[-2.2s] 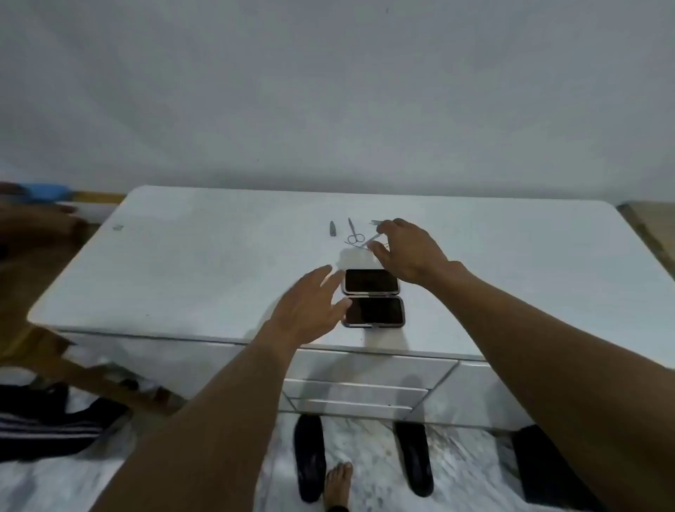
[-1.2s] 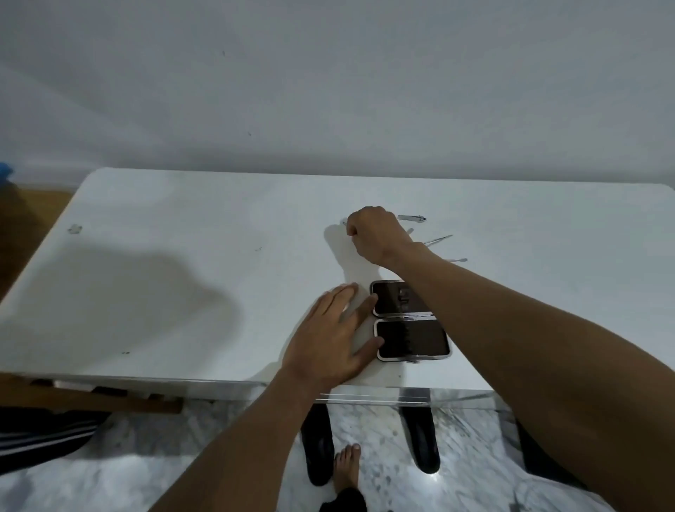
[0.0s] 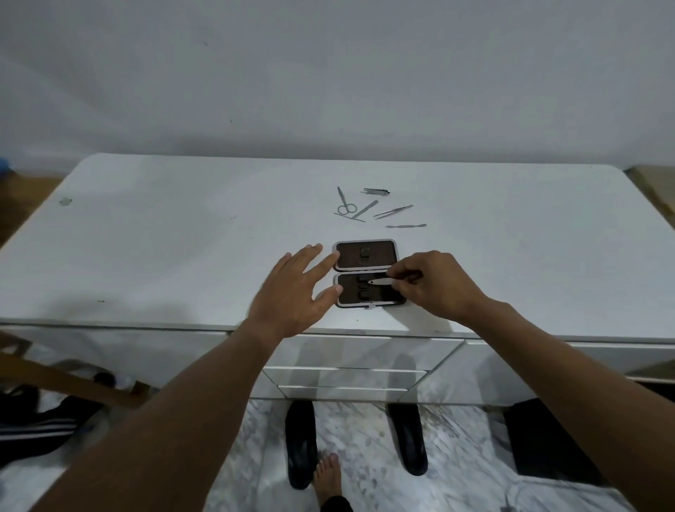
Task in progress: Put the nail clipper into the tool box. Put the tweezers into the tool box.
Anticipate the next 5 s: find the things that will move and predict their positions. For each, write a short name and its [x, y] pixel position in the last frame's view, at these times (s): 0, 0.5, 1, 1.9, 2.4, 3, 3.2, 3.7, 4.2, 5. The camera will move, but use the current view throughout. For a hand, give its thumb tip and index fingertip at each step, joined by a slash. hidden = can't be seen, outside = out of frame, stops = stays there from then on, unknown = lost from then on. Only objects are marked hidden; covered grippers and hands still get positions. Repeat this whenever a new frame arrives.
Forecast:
silver nail clipper: [382, 281] [387, 274] [389, 280] [365, 296] stops
slanted silver nail clipper: [377, 191] [377, 191] [377, 191] [377, 191] [377, 191] [377, 191] [377, 191] [376, 185] [392, 198] [380, 276]
right hand: [397, 281]/[390, 273] [396, 275]/[391, 274] [393, 281]/[392, 283] [374, 291]/[372, 292] [373, 287]/[370, 290] [382, 221]/[387, 230] [390, 192]/[389, 196] [386, 190]/[385, 189] [392, 201]/[385, 198] [391, 274]/[387, 269]

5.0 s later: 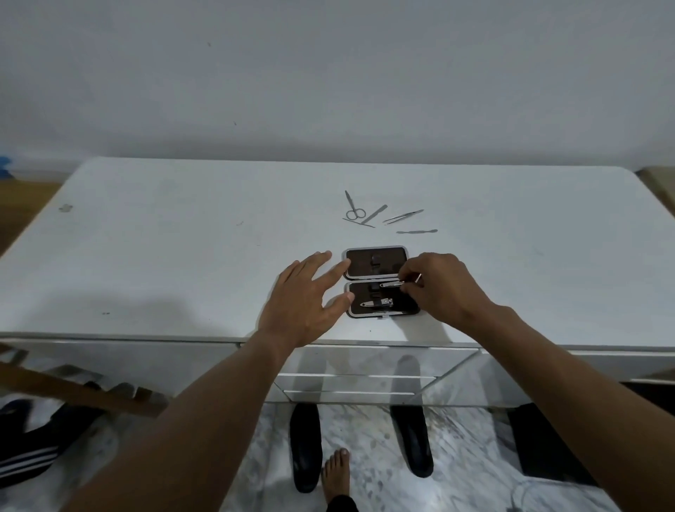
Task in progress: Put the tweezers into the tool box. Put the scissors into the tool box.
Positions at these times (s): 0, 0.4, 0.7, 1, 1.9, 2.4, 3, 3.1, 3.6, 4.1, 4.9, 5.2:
slanted silver nail clipper: [393, 284] [381, 285] [374, 286] stops
small metal scissors: [353, 207] [353, 207] [353, 207] [353, 207] [353, 207] [352, 206] [351, 206] [352, 205] [390, 242] [415, 266] [395, 264] [387, 264]
right hand: [405, 282]/[400, 277] [398, 280]/[387, 280] [391, 281]/[383, 281] [390, 282]/[382, 282] [404, 212]/[394, 210] [359, 210]/[366, 213] [361, 211]/[368, 204] [361, 212]/[369, 206] [408, 249]/[411, 252] [441, 266]/[454, 265] [418, 260]/[422, 262] [410, 260]/[412, 261]

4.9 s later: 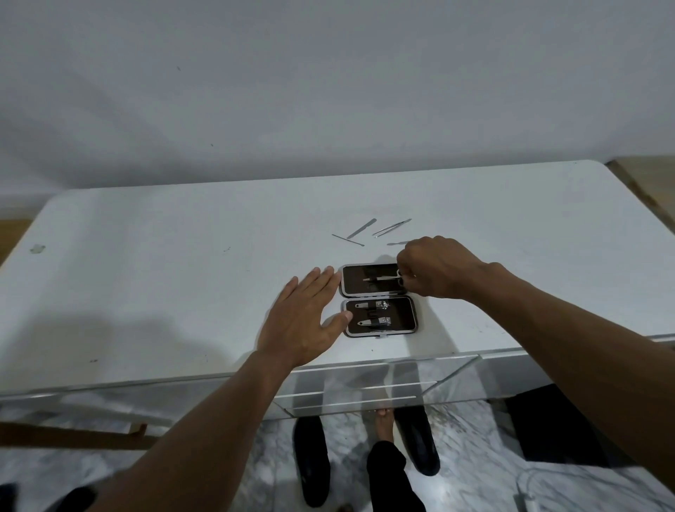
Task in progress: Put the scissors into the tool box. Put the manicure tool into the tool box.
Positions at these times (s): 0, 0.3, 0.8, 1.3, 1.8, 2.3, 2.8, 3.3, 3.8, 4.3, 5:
small metal scissors: [389, 278] [381, 278] [370, 279] [370, 280] [374, 279] [420, 296] [400, 310] [381, 313] stops
right hand: [412, 273]/[415, 274] [404, 274]/[406, 274] [392, 273]/[397, 278] [390, 270]/[395, 277] [399, 274]/[404, 276] [442, 296]/[447, 292] [422, 307]/[423, 303] [401, 307]/[406, 311] [403, 285]/[405, 289] [410, 225]/[404, 226] [387, 222]/[391, 222]

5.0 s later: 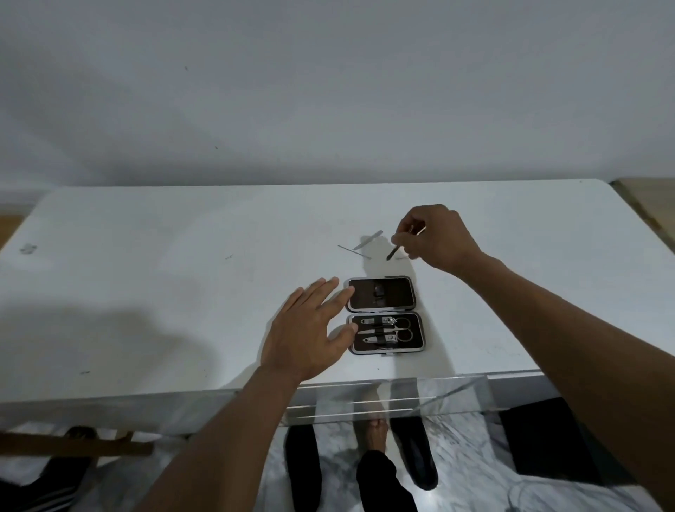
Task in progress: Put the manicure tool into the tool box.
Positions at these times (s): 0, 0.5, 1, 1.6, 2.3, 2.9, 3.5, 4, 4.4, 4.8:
metal tweezers: [399, 245] [412, 294] [392, 295] [377, 293] stops
flat metal nail file: [368, 240] [368, 240] [368, 240] [368, 240] [368, 240] [362, 243] [377, 253] [377, 253] [375, 250] [380, 258]
right hand: [397, 237]/[401, 237] [426, 292]/[422, 293] [404, 291]/[400, 290] [394, 291]/[385, 289] [410, 270]/[408, 272] [367, 241]/[362, 237] [362, 247]/[370, 242] [360, 239]/[362, 238] stops

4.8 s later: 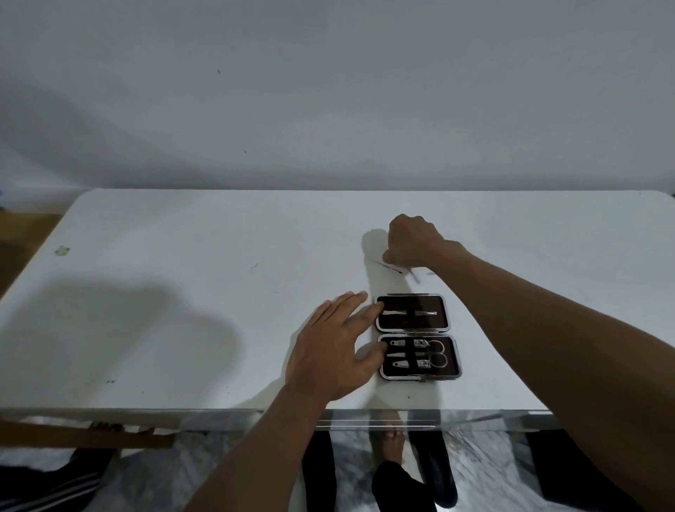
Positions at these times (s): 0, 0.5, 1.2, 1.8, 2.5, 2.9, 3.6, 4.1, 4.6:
flat metal nail file: [411, 273] [424, 282] [440, 328] [424, 324] [401, 320] stops
metal cuticle pusher: [448, 277] [448, 277] [448, 277] [448, 277] [448, 277] [448, 277] [444, 270] [441, 264] [431, 309]
right hand: [392, 256]/[397, 250] [445, 276]/[441, 273] [468, 325]/[456, 326] [456, 323]/[438, 322] [429, 313]/[412, 313] [433, 311]/[420, 311] [462, 272]/[448, 270] [450, 271]/[445, 277] [446, 305]/[448, 308]

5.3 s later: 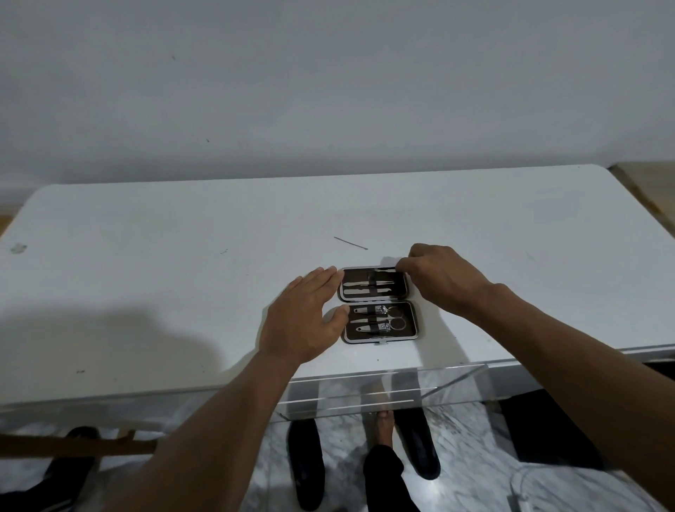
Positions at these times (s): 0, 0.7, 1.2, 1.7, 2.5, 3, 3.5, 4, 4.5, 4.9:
metal cuticle pusher: [391, 270] [376, 274] [366, 273] stops
thin metal ear pick: [351, 243] [351, 243] [351, 243] [351, 243] [342, 239] [368, 248] [397, 258] [392, 276] [380, 274] [371, 272]
right hand: [424, 269]/[401, 267] [403, 270]/[391, 274] [386, 268]/[380, 273] [378, 230]/[376, 236] [351, 241]/[355, 231] [365, 235]/[364, 236] [409, 260]/[403, 262] [426, 269]/[415, 273] [410, 271]/[400, 276] [408, 271]/[394, 274]

